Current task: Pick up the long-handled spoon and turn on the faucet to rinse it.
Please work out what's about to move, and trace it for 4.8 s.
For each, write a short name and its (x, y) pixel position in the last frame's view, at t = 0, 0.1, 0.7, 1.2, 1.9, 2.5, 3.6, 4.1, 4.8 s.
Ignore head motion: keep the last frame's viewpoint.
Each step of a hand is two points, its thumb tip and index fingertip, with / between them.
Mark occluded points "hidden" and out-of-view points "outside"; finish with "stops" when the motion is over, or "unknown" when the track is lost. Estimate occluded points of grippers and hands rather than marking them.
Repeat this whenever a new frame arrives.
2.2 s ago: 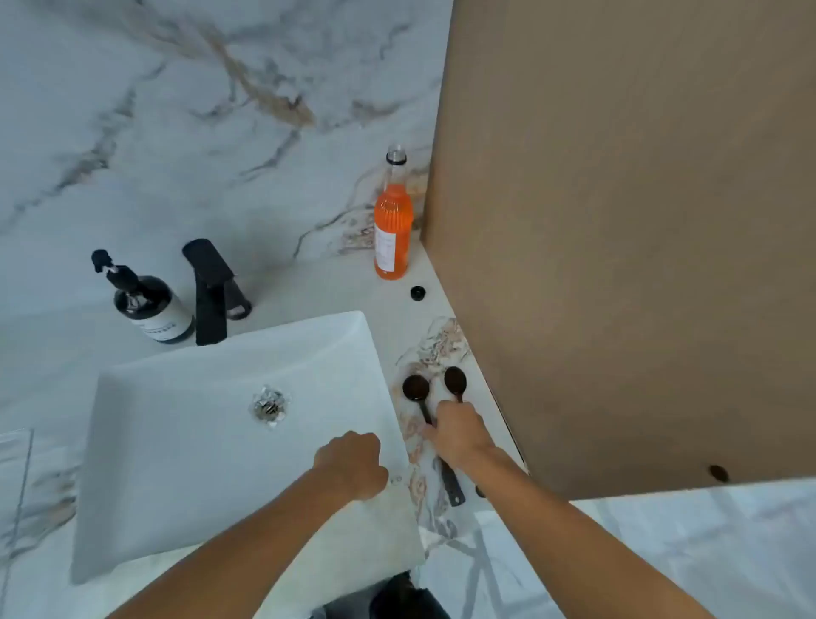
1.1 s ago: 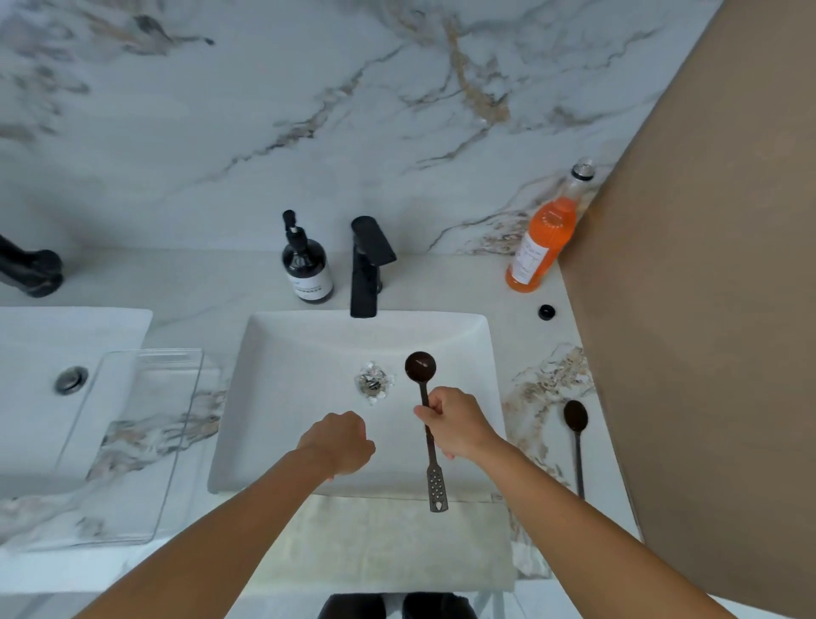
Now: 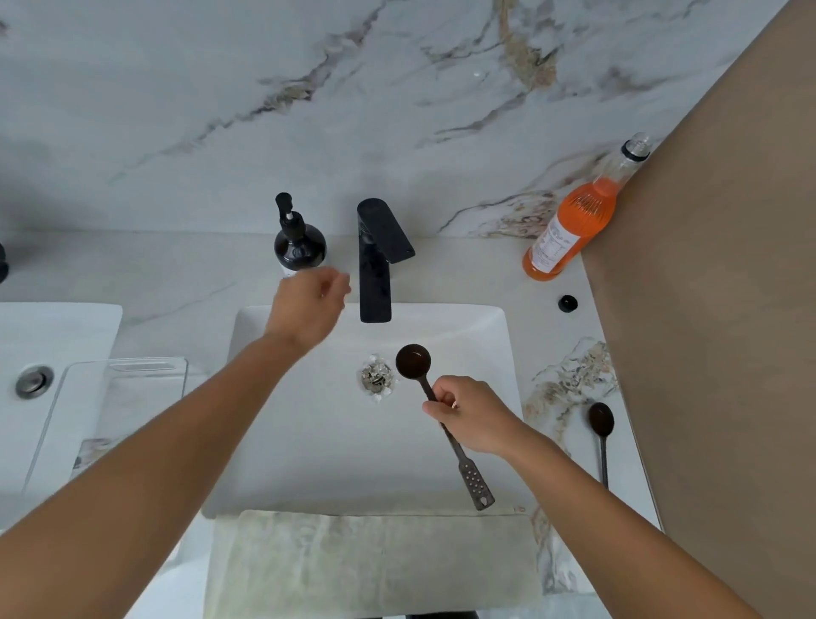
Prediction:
dark measuring spoon with perforated handle: (447, 428) (452, 422) (462, 409) (427, 423) (404, 413) (406, 410) (398, 405) (388, 400) (375, 399)
left hand: (342, 277)/(348, 298) (348, 256)/(354, 279) (389, 233)/(387, 266) (388, 236)/(383, 249) (377, 236)/(383, 232) (379, 219)/(386, 231) (387, 355)/(401, 336) (391, 336)/(397, 350) (394, 350)/(403, 355)
right hand: (425, 401)/(441, 412) (431, 400)/(447, 408) (443, 394)/(457, 402) (411, 400)/(417, 411) (388, 392)/(395, 401) (390, 387)/(401, 398) (386, 381)/(397, 395) (376, 377)/(389, 393) (393, 328)/(393, 344)

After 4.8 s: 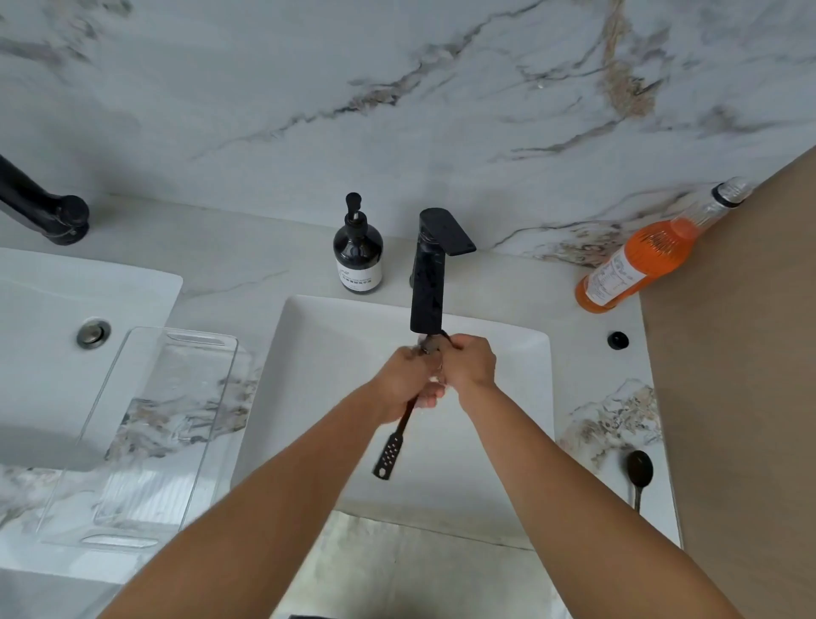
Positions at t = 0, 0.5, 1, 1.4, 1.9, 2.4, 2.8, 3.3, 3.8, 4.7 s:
dark measuring spoon with perforated handle: (409, 407) (419, 433) (420, 412) (423, 389) (415, 408) (414, 405) (396, 417) (376, 383) (395, 391) (382, 393)
left hand: (436, 362)/(444, 368) (421, 387)/(438, 396) (425, 367)/(435, 360) (426, 373)/(436, 365) (428, 365)/(435, 374) unknown
right hand: (436, 339)/(435, 356) (423, 367)/(419, 368) (418, 351)/(418, 351) (422, 357)/(416, 353) (431, 359)/(412, 338) (405, 334)/(414, 332) (406, 316)/(423, 342) (422, 322)/(436, 334) (432, 321)/(420, 323) (389, 408)/(385, 409)

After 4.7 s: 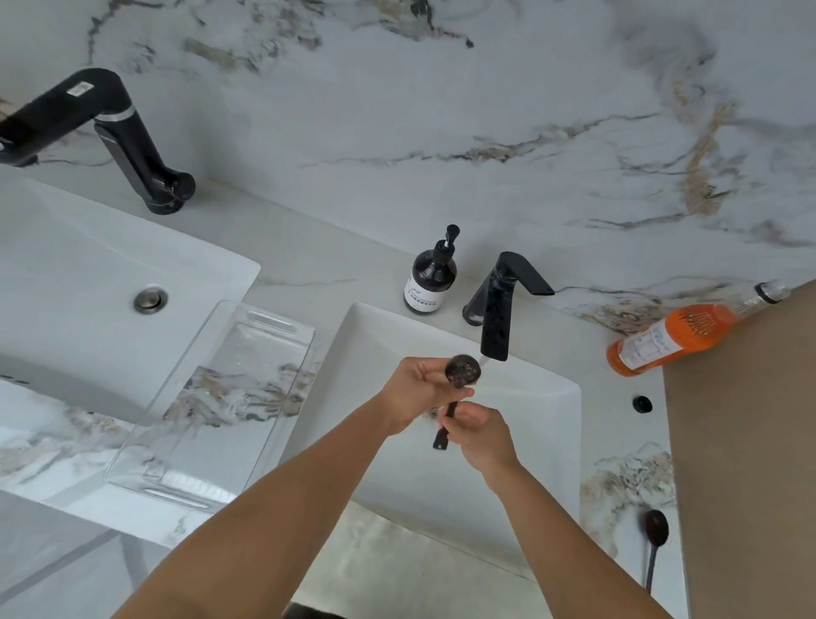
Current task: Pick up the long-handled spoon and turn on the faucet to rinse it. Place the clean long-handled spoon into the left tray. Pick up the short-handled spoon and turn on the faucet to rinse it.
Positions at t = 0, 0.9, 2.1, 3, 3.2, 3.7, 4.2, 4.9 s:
dark measuring spoon with perforated handle: (453, 403) (433, 420) (224, 411) (242, 414) stops
dark spoon with thin round-tipped handle: (651, 564) (651, 564) (651, 564) (651, 564) (651, 564) (660, 595) (568, 501) (471, 458)
left hand: (468, 398)/(475, 377) (443, 384)/(443, 390) (253, 378)/(257, 378) (470, 431)/(454, 426) (574, 516)/(557, 512) (625, 548)/(619, 559) (550, 434)/(537, 440) (467, 393)/(458, 391)
right hand: (442, 422)/(438, 422) (421, 442)/(424, 428) (469, 368)/(466, 364) (545, 422)/(531, 415) (651, 502)/(628, 498) (648, 556)/(646, 564) (550, 464)/(561, 469) (457, 427)/(468, 430)

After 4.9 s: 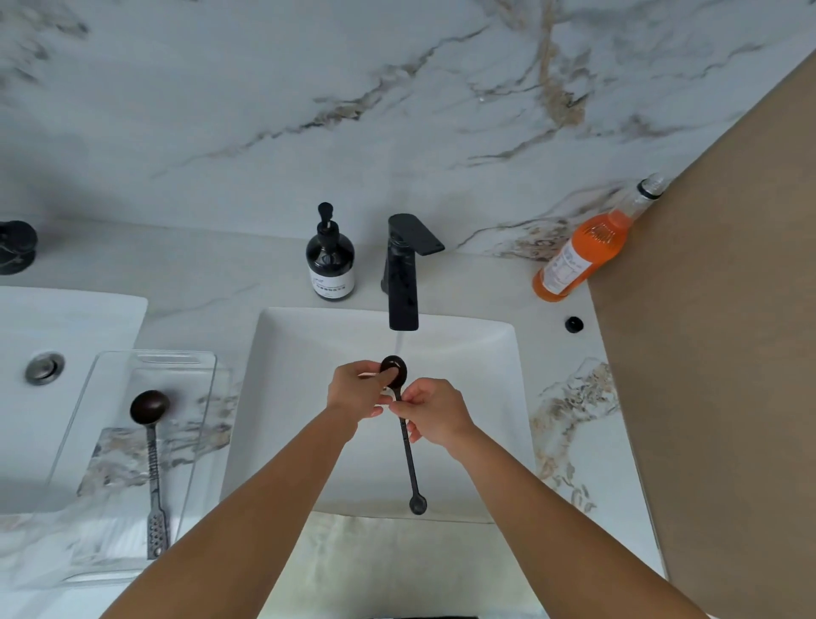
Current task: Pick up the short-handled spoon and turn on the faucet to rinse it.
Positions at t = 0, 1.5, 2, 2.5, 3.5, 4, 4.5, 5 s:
dark spoon with thin round-tipped handle: (405, 435) (382, 374) (366, 340) (356, 377) (336, 357) (359, 357) (381, 376) (376, 399)
left hand: (395, 370)/(387, 369) (397, 371)/(417, 363) (402, 351)/(410, 376) (399, 363)/(416, 375) (393, 332)/(399, 353) (398, 350)/(406, 347) (406, 343)/(417, 342) (405, 336)/(415, 336)
right hand: (392, 406)/(404, 405) (398, 342)/(395, 348) (407, 345)/(399, 345) (396, 345)/(394, 339) (406, 358)/(381, 338) (397, 329)/(389, 329) (399, 366)/(403, 338) (444, 290)/(453, 230)

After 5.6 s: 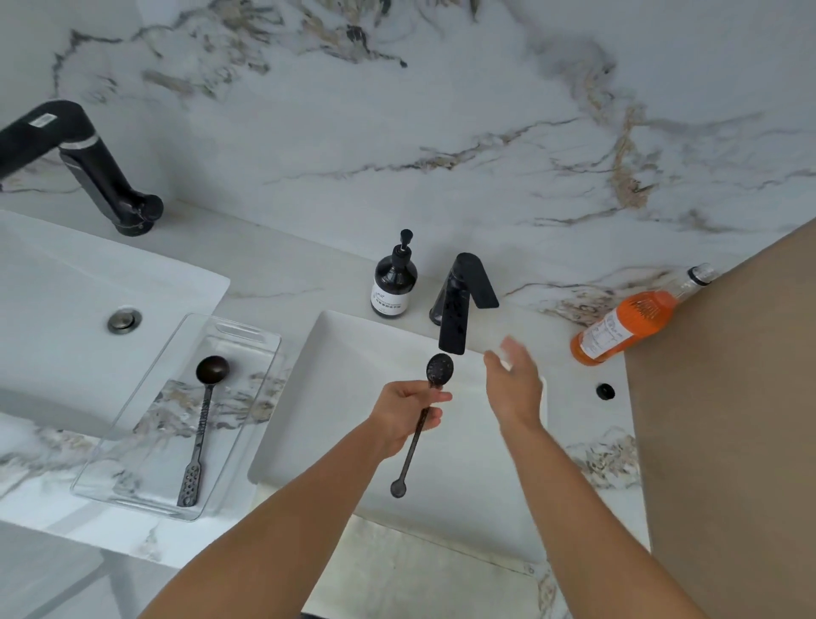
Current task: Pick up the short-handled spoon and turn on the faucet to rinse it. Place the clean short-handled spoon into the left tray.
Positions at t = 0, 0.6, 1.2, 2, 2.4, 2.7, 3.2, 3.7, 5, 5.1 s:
dark spoon with thin round-tipped handle: (420, 425) (452, 480) (469, 424) (496, 420) (468, 412) (447, 414) (349, 436) (199, 402) (221, 436) (222, 437)
left hand: (438, 396)/(445, 397) (465, 437)/(474, 458) (467, 408)/(443, 446) (476, 420)/(474, 447) (435, 414)/(441, 412) (406, 413)/(396, 411) (329, 465)/(326, 473) (213, 435)/(210, 446) (215, 467)/(207, 463) (213, 468)/(208, 464)
right hand: (489, 355)/(501, 340) (469, 425)/(460, 413) (496, 409)/(467, 388) (530, 360)/(538, 375) (518, 367)/(496, 375) (491, 397)/(486, 414) (393, 374)/(384, 385) (218, 407)/(226, 406) (257, 428)/(245, 438) (266, 431)/(252, 441)

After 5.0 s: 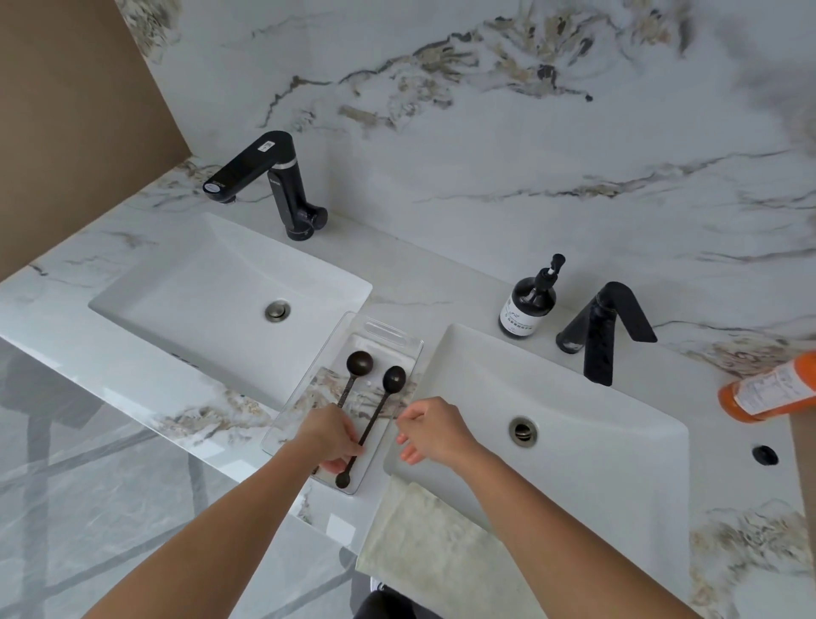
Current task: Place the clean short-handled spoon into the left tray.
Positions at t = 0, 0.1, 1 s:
right hand: (405, 423)/(396, 430) (412, 427)/(402, 434) (380, 433)/(387, 447)

